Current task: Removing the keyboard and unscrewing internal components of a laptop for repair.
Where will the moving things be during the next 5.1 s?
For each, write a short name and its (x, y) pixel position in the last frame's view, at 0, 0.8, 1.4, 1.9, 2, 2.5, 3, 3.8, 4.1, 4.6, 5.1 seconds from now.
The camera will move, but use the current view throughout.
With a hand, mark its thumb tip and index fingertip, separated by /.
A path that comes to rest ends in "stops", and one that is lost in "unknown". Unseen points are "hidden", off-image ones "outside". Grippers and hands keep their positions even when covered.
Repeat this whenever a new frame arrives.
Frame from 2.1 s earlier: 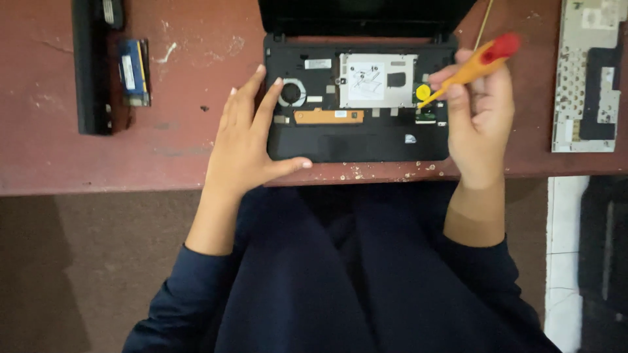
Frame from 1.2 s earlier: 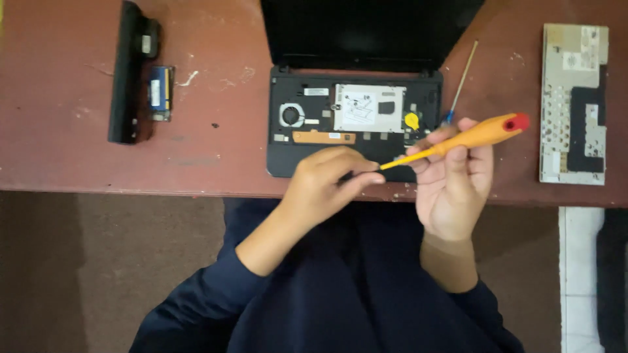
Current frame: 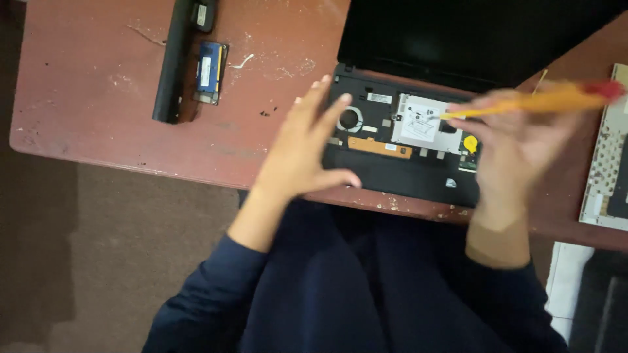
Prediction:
orange screwdriver with red cap: (545, 101) (443, 92) (423, 70) (426, 74) (428, 72) (430, 68) (437, 70) (436, 62) (439, 65) (430, 53) (439, 63)
left hand: (357, 178)/(340, 96) (359, 202)/(344, 93) (360, 200)/(341, 93) (361, 198)/(340, 93) stops
right hand: (491, 110)/(542, 87) (411, 93)/(442, 82) (397, 90)/(411, 71) (408, 91)/(397, 85) (405, 89)/(402, 82) (420, 80)/(410, 73) (408, 82)/(428, 53) (422, 81)/(421, 56) (413, 78)/(427, 62) (421, 73)/(417, 45) (417, 78)/(422, 62)

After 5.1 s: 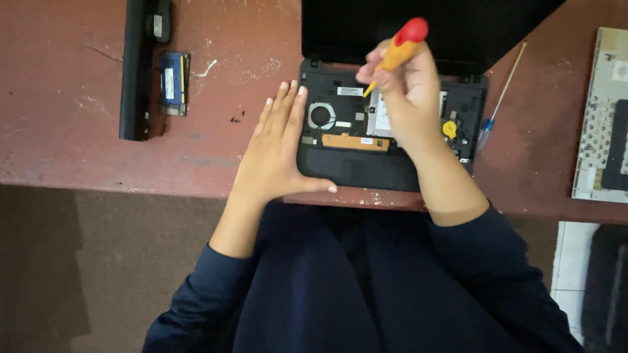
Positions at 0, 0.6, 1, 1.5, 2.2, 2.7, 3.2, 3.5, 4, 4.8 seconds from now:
orange screwdriver with red cap: (397, 52) (407, 55) (389, 51) (411, 56) (414, 47) (402, 51) (392, 69) (406, 47) (390, 57) (387, 59)
right hand: (377, 70)/(381, 52) (377, 68)/(397, 35) (372, 72)/(380, 41) (382, 67)/(392, 45) (388, 63)/(396, 40) (393, 65)/(385, 33) (362, 82)/(378, 32) (388, 65)/(380, 41) (371, 73)/(383, 49) (376, 74)/(377, 48)

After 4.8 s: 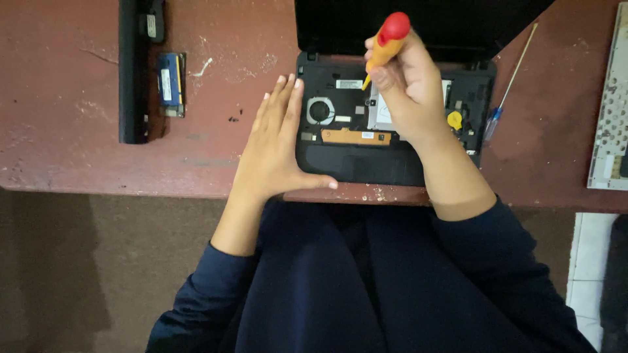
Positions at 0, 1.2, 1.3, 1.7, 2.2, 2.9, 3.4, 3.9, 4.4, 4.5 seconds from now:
orange screwdriver with red cap: (384, 49) (440, 43) (442, 46) (460, 41) (448, 41) (358, 44) (322, 53) (323, 40) (309, 56) (331, 41)
left hand: (342, 187)/(298, 82) (356, 127)/(334, 95) (351, 115)/(345, 113) (231, 115)/(231, 108) (259, 130)/(243, 96) (339, 194)/(281, 84) (337, 192)/(283, 85) (336, 188)/(281, 85) stops
right hand: (373, 65)/(373, 38) (412, 64)/(404, 43) (415, 65)/(408, 45) (428, 55)/(424, 40) (412, 57)/(412, 43) (326, 68)/(335, 53) (313, 74)/(308, 70) (307, 63)/(301, 62) (305, 74)/(299, 66) (322, 60)/(312, 67)

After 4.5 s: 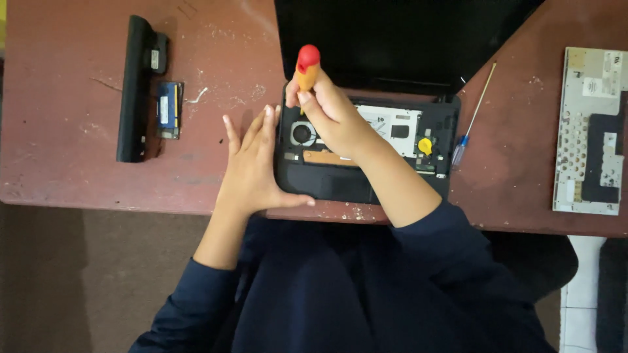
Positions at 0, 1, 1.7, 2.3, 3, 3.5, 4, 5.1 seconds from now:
orange screwdriver with red cap: (307, 75) (310, 67) (303, 71) (313, 74) (298, 68) (315, 69) (321, 82) (311, 79)
left hand: (314, 203)/(269, 109) (318, 202)/(266, 107) (319, 199)/(277, 112) (319, 198)/(277, 113) (319, 199)/(276, 113) (320, 201)/(278, 113) (331, 208)/(287, 121) (330, 207)/(289, 122)
right hand: (300, 90)/(291, 96) (303, 88)/(293, 87) (295, 89)/(294, 77) (293, 91)/(297, 81) (301, 84)/(287, 65) (295, 88)/(293, 86) (314, 103)/(303, 86) (290, 95)/(303, 80)

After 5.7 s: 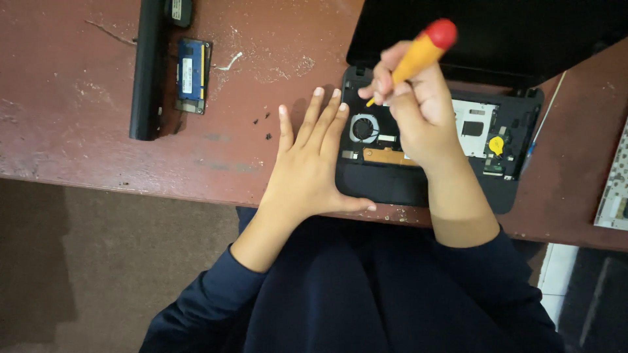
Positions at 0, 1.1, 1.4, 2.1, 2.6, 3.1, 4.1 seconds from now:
orange screwdriver with red cap: (416, 59) (426, 79) (419, 76) (422, 65) (411, 70) (421, 69) (407, 71)
right hand: (393, 85)/(384, 59) (391, 89)/(398, 68) (390, 89)/(388, 72) (393, 83)/(408, 49) (388, 92)/(377, 77) (387, 86)/(399, 66) (385, 90)/(387, 67)

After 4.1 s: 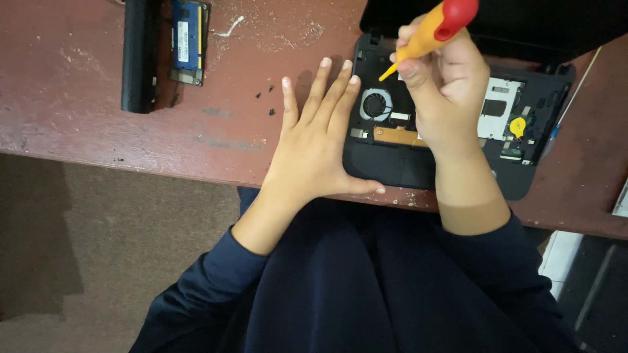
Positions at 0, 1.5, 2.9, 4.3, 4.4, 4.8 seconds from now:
orange screwdriver with red cap: (429, 37) (529, 133) (421, 95) (379, 101) (373, 115) (370, 106)
tiny black screw: (378, 82) (395, 158) hidden hidden hidden hidden
left hand: (385, 193)/(354, 79) (393, 158)/(385, 150) (368, 187)/(341, 99) stops
right hand: (403, 59)/(406, 32) (487, 148)/(495, 125) (387, 113)/(404, 93) (344, 125)/(334, 111) (340, 132)/(331, 99) (353, 128)/(342, 118)

